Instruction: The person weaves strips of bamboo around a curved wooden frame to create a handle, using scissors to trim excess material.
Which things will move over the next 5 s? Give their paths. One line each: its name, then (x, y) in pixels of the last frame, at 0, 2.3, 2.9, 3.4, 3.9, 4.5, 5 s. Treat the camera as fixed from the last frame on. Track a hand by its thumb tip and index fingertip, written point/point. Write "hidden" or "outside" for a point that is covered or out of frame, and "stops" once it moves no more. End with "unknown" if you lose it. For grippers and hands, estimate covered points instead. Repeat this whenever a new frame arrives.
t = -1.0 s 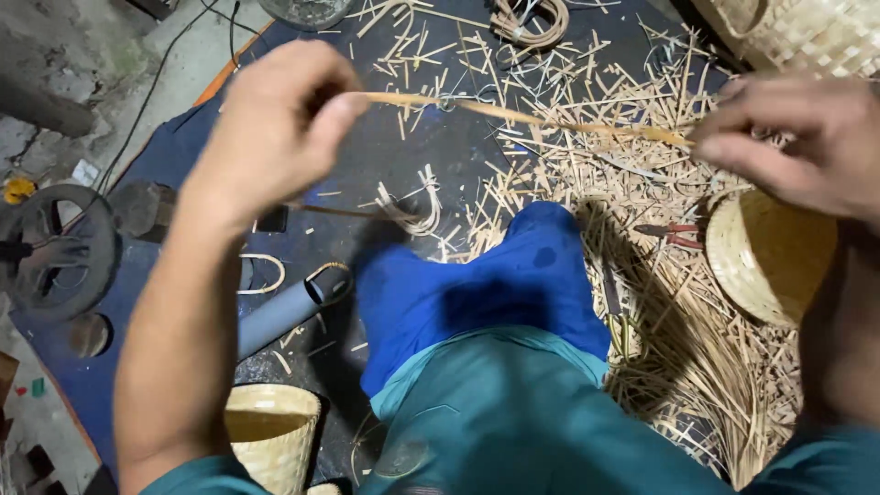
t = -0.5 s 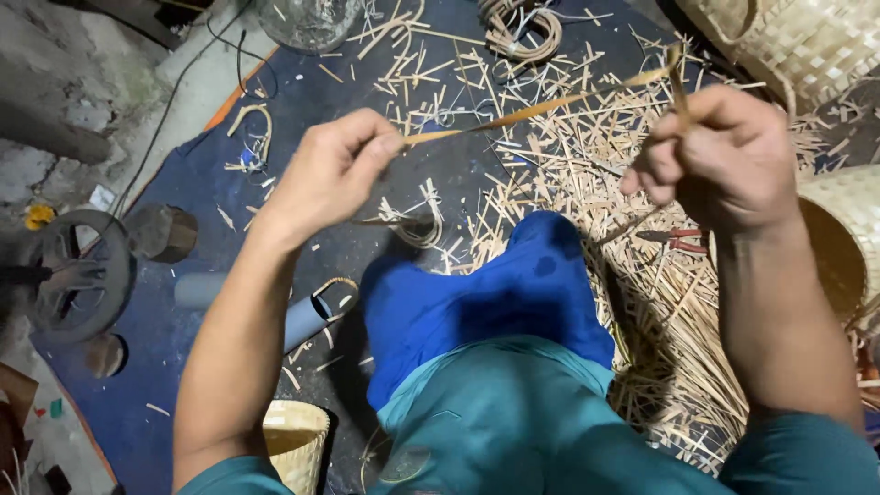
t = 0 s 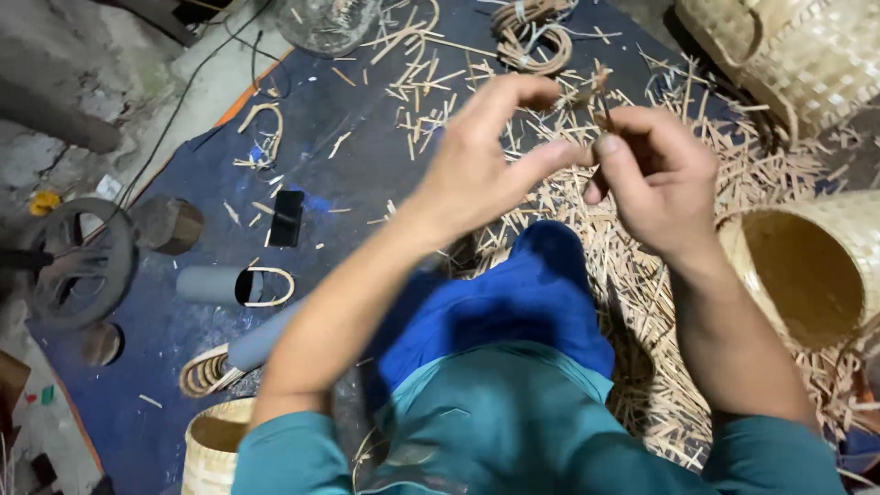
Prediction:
long thin brown bamboo strip: (594, 99) (543, 71) hidden hidden (647, 242) (533, 163) (571, 221)
tied bundle of white U-shaped frames: (412, 227) (412, 227) (412, 227) (412, 227) (433, 215) (437, 162) (476, 166)
left hand: (570, 152)/(552, 96) (202, 49)/(191, 11) unknown
right hand: (608, 144)/(606, 126) (839, 221)/(834, 225) (810, 216)/(798, 224) (785, 209)/(783, 218) (736, 202)/(740, 209) (470, 228)/(470, 209) (480, 241)/(481, 224)

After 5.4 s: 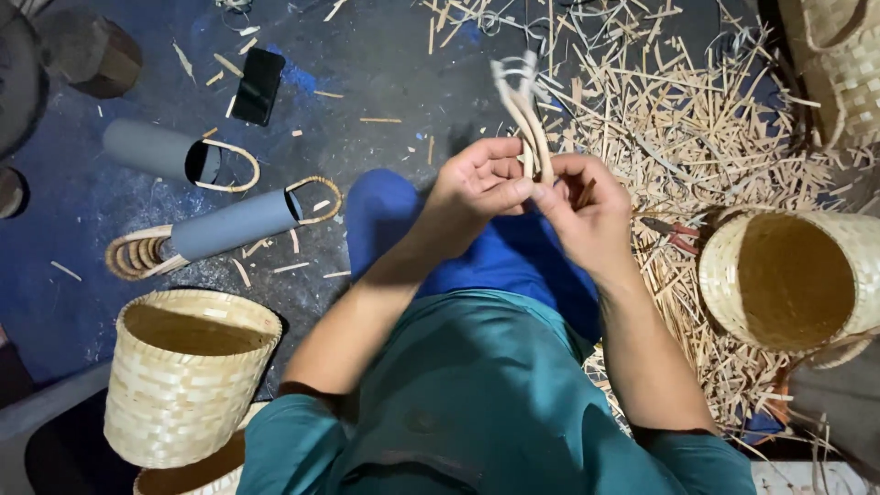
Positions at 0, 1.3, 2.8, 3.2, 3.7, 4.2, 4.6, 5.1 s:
long thin brown bamboo strip: hidden hidden hidden hidden (571, 233) (623, 73) (378, 157) (371, 180)
tied bundle of white U-shaped frames: (524, 117) (406, 137) stops
white U-shaped handle frame: hidden (430, 122) (514, 258) (444, 210) (389, 304) (294, 308) (298, 226) (311, 224)
left hand: (522, 181)/(529, 153) (403, 141)/(419, 129) (511, 254)/(513, 246) (412, 218)/(410, 204) (349, 330)/(351, 331) (240, 327)/(209, 323) (263, 246)/(256, 228) (306, 227)/(295, 179)
right hand: (535, 186)/(544, 171) (547, 184)/(542, 180) (676, 235)/(673, 245) (640, 227)/(642, 206) (638, 249)/(633, 244) (680, 131)/(671, 120) (449, 164)/(450, 159) (408, 185)/(386, 168)

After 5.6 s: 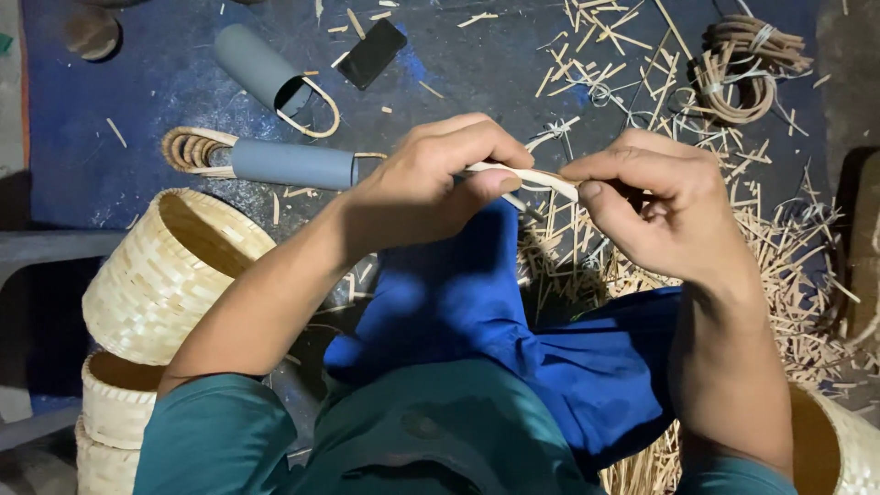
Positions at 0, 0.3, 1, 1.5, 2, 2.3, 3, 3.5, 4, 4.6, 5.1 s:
long thin brown bamboo strip: (547, 175) (544, 170) (521, 158) (494, 169) (482, 177) (476, 216) (480, 219) (481, 172) (557, 193) (493, 207) (471, 230)
white U-shaped handle frame: (512, 173) (514, 170) (510, 165) (495, 152) (487, 148) (489, 149) (499, 148) (503, 148) (497, 197) (504, 181) (497, 169)
left hand: (512, 177)/(521, 164) (509, 175)/(526, 158) (470, 176)/(477, 162) (460, 165)/(461, 151) (450, 160)/(458, 148) (455, 157)/(459, 150) (463, 153)/(466, 142) (468, 155)/(475, 149) (469, 199)/(468, 180) (480, 187)/(483, 180) (470, 187)/(469, 183)
right hand: (591, 187)/(570, 169) (588, 178)/(562, 165) (616, 186)/(610, 163) (516, 181)/(515, 158) (491, 191)/(485, 196) (480, 193)/(471, 199) (479, 196)/(468, 203) (489, 214)/(465, 181) (481, 157)/(492, 180) (642, 153)/(647, 138) (479, 216)/(468, 225)

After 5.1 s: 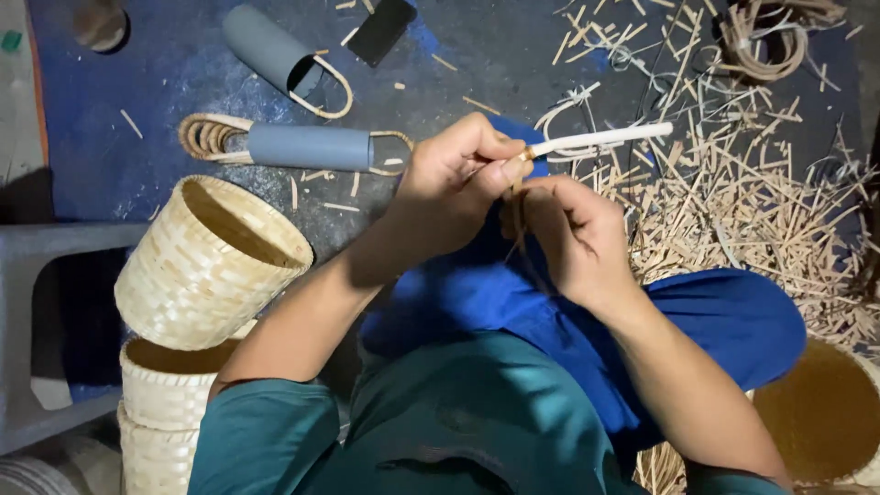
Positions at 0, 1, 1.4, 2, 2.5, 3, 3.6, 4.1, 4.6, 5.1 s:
long thin brown bamboo strip: (518, 213) (539, 226) (582, 228) (620, 200) (593, 238) (616, 171) (546, 175) (532, 191) (559, 268) (633, 151)
white U-shaped handle frame: (547, 147) (557, 145) (529, 172) (540, 163) (531, 151) (538, 190) (559, 159) (554, 150) (524, 157) (541, 191)
left hand: (518, 168)/(516, 164) (525, 152)/(536, 143) (525, 188)/(514, 186) (524, 183)/(511, 187) (518, 192)/(510, 190) (522, 198)/(531, 186) (520, 178)/(527, 163) (516, 168)/(528, 156) (527, 207)/(518, 196) (526, 197)/(540, 178)
right hand: (527, 198)/(514, 208) (549, 212)/(537, 193) (539, 168)/(547, 154) (542, 150)/(551, 146) (529, 174)/(537, 165) (525, 153)/(549, 179) (674, 81)/(685, 48) (544, 199)/(531, 183) (549, 177)/(537, 172) (533, 156)/(548, 169)

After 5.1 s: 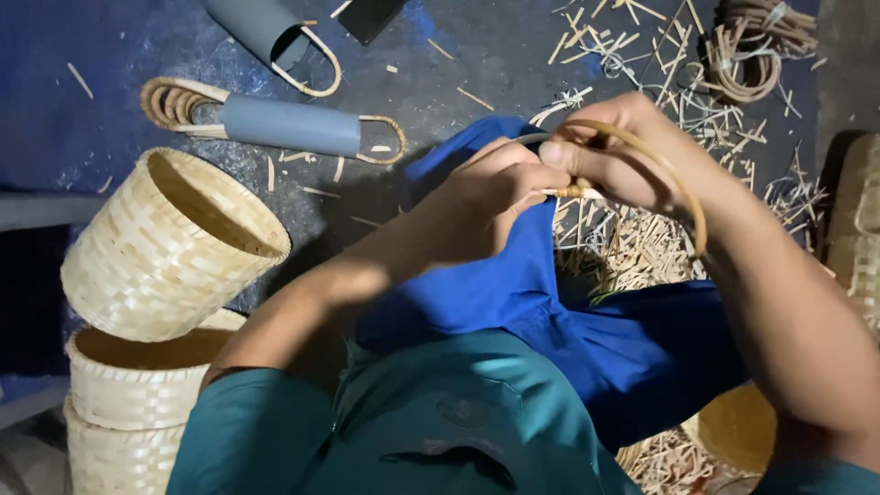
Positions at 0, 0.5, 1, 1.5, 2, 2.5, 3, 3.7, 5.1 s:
long thin brown bamboo strip: (653, 158) (560, 151) (591, 240) (677, 154) (627, 111) (558, 147) (619, 189) (581, 168) (652, 141)
white U-shaped handle frame: (561, 190) (585, 136) (568, 152) (562, 179) (574, 157) (582, 131) (550, 178) (576, 136) (565, 176)
left hand: (543, 195)/(563, 176) (545, 151)/(557, 142) (547, 167)/(556, 162) (547, 192)/(547, 164) (532, 168)/(538, 157) (540, 151)/(544, 147) (538, 186)/(529, 171) (528, 150)/(538, 140) (540, 177)/(558, 160)
right hand: (548, 155)/(560, 169) (760, 126)/(761, 115) (566, 171)/(570, 160) (550, 147)/(550, 152) (650, 135)/(638, 114) (565, 189)/(557, 177) (553, 140)/(557, 138) (716, 104)/(719, 89) (555, 137)/(562, 147)

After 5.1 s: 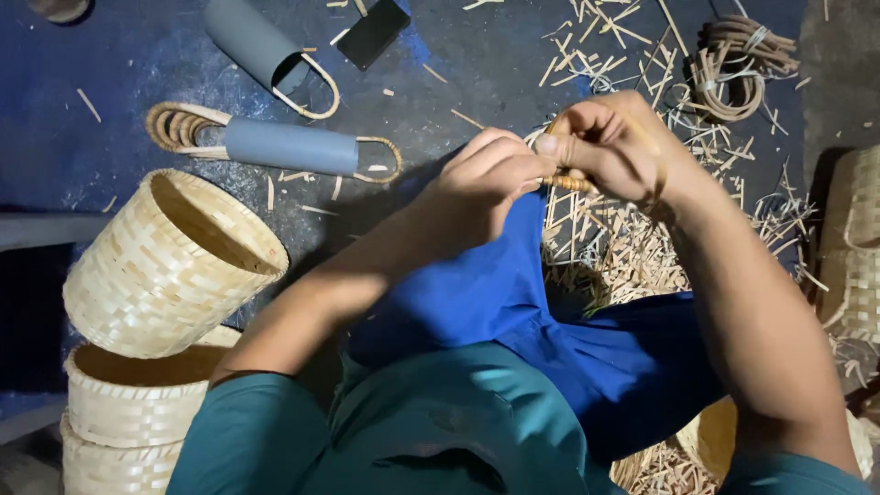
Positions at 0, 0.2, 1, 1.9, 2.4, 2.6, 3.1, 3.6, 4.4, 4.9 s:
long thin brown bamboo strip: (639, 144) (584, 124) (568, 194) (590, 196) (624, 139) (587, 174) (559, 183) (557, 205) (616, 129) (558, 137)
white U-shaped handle frame: (555, 180) (563, 158) (578, 132) (551, 156) (570, 171) (578, 171) (575, 114) (571, 134) (573, 175) (585, 127)
left hand: (532, 181)/(548, 164) (526, 172)/(536, 159) (528, 151)/(535, 142) (538, 169)/(528, 162) (540, 169)/(562, 154) (531, 166)/(563, 154) (526, 131)/(536, 122) (537, 149)/(552, 143) (541, 170)/(558, 154) (522, 138)/(534, 129)
right hand: (546, 143)/(553, 152) (599, 138)/(583, 122) (672, 171)/(671, 155) (556, 150)/(554, 140) (565, 124)/(574, 152) (571, 134)/(579, 147) (655, 188)/(650, 192) (566, 180)/(550, 164) (545, 138)/(561, 151) (626, 189)/(638, 130)

